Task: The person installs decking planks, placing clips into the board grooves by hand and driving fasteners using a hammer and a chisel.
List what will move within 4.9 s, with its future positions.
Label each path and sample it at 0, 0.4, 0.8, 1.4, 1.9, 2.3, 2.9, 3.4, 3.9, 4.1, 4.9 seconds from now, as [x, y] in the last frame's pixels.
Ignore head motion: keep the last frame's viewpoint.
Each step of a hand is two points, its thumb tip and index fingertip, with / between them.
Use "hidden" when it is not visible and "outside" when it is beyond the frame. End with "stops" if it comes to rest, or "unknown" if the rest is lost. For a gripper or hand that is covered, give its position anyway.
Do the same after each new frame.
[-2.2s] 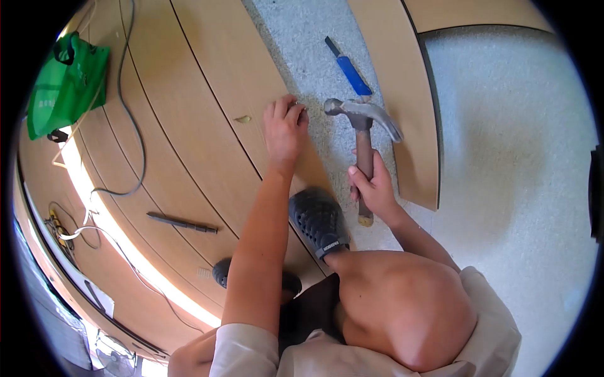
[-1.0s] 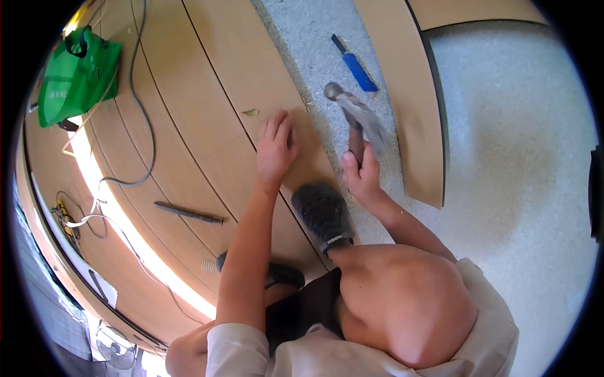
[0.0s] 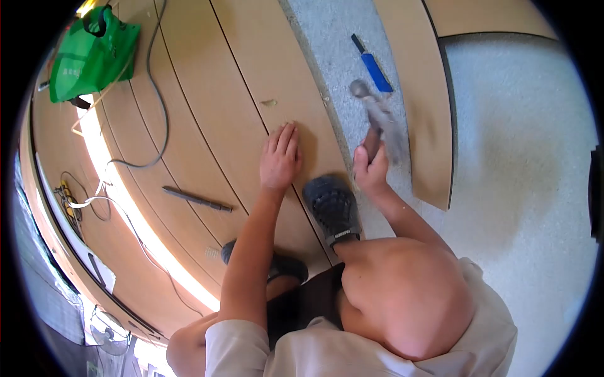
claw hammer with wooden handle: [375, 132] [352, 126] [368, 125] [351, 126] [370, 124] [374, 148] [383, 171] [381, 161] [382, 160] [382, 160] [493, 137]
dark steel chisel: [198, 199] [198, 199] [198, 199] [198, 199] [198, 199] [199, 199] [381, 133] [364, 99] [361, 97] [360, 95] [357, 91]
left hand: [296, 147]/[296, 129] [296, 146]/[296, 128] [295, 146]/[295, 128] [297, 151]/[296, 132] [265, 177]/[268, 153] [201, 204]/[206, 197] [392, 140]/[384, 134] [380, 88]/[369, 97] [377, 84]/[365, 94] [377, 82]/[364, 93] [370, 76]/[359, 91]
right hand: [353, 146]/[358, 141] [354, 139]/[359, 137] [354, 140]/[361, 138] [349, 145]/[359, 144] [361, 143]/[366, 145] [369, 162]/[373, 161] [372, 166]/[378, 169] [372, 168]/[376, 173] [372, 168]/[377, 173] [372, 168]/[376, 173] [481, 158]/[455, 142]

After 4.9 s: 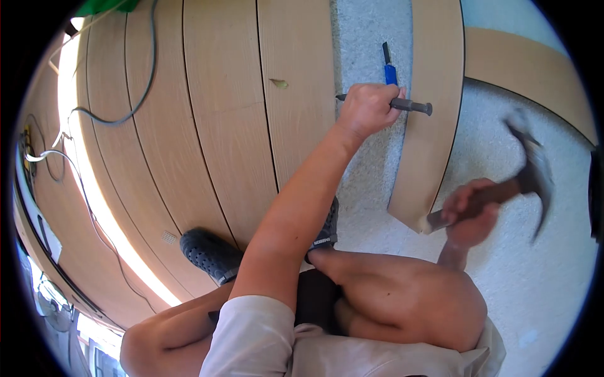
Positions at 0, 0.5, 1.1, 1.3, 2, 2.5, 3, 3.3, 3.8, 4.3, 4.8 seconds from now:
claw hammer with wooden handle: [505, 190] [511, 212] [480, 191] [481, 187] [485, 180] [496, 192] [480, 181] [477, 179] [488, 191] [473, 172] [501, 189]
right hand: [491, 205]/[468, 182] [505, 229]/[479, 199] [474, 209]/[449, 192] [477, 208]/[451, 189] [478, 197]/[461, 189] [492, 219]/[466, 189] [477, 202]/[449, 182] [475, 199]/[449, 183] [479, 211]/[458, 193] [472, 196]/[451, 188] [491, 198]/[465, 184]

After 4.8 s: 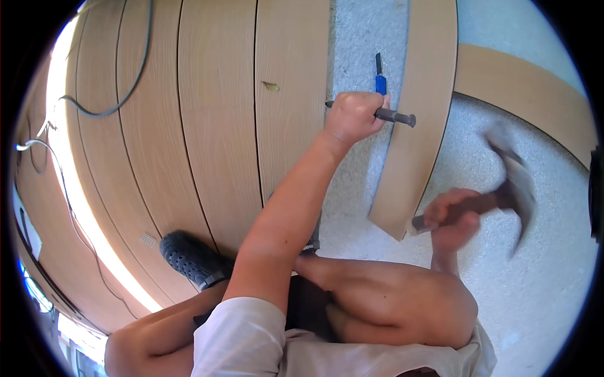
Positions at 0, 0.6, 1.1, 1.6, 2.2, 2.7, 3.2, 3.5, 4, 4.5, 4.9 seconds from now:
claw hammer with wooden handle: [486, 202] [473, 183] [490, 195] [464, 172] [466, 193] [456, 185] [525, 215] [511, 203] [461, 178] [397, 201] [396, 194]
dark steel chisel: [372, 112] [372, 109] [371, 112] [371, 112] [376, 121] [373, 115] [375, 115] [374, 112] [372, 112] [377, 147] [374, 134]
left hand: [388, 103]/[371, 113] [388, 102]/[370, 113] [386, 101]/[370, 110] [386, 100]/[370, 109] [393, 109]/[376, 119] [389, 104]/[373, 113] [389, 102]/[372, 112] [389, 102]/[372, 113] [386, 102]/[367, 113] [394, 139]/[380, 145] [391, 121]/[376, 131]
right hand: [477, 210]/[451, 196] [460, 196]/[439, 187] [460, 191]/[436, 184] [450, 197]/[435, 193] [462, 210]/[439, 202] [458, 207]/[431, 198] [510, 224]/[487, 206] [492, 218]/[468, 207] [451, 191]/[437, 200] [393, 210]/[384, 218] [390, 202]/[384, 211]

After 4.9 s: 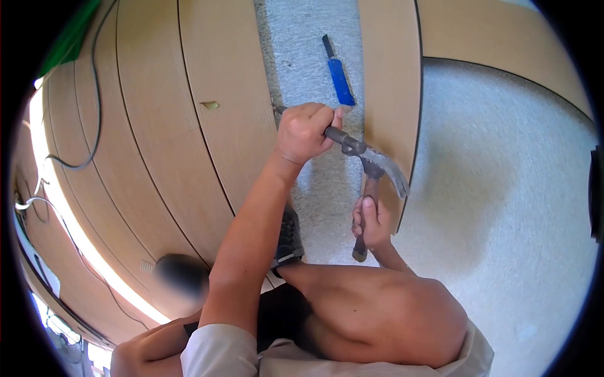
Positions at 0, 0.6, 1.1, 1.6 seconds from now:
claw hammer with wooden handle: [371, 188] [371, 187] [423, 181] [531, 237]
dark steel chisel: [321, 129] [314, 120] [307, 106] [306, 103]
left hand: [339, 109]/[322, 125] [329, 99]/[310, 116] [323, 87]/[306, 105] [319, 82]/[302, 101]
right hand: [364, 199]/[359, 209] [368, 202]/[361, 209] [456, 263]/[432, 212] [482, 236]/[444, 214]

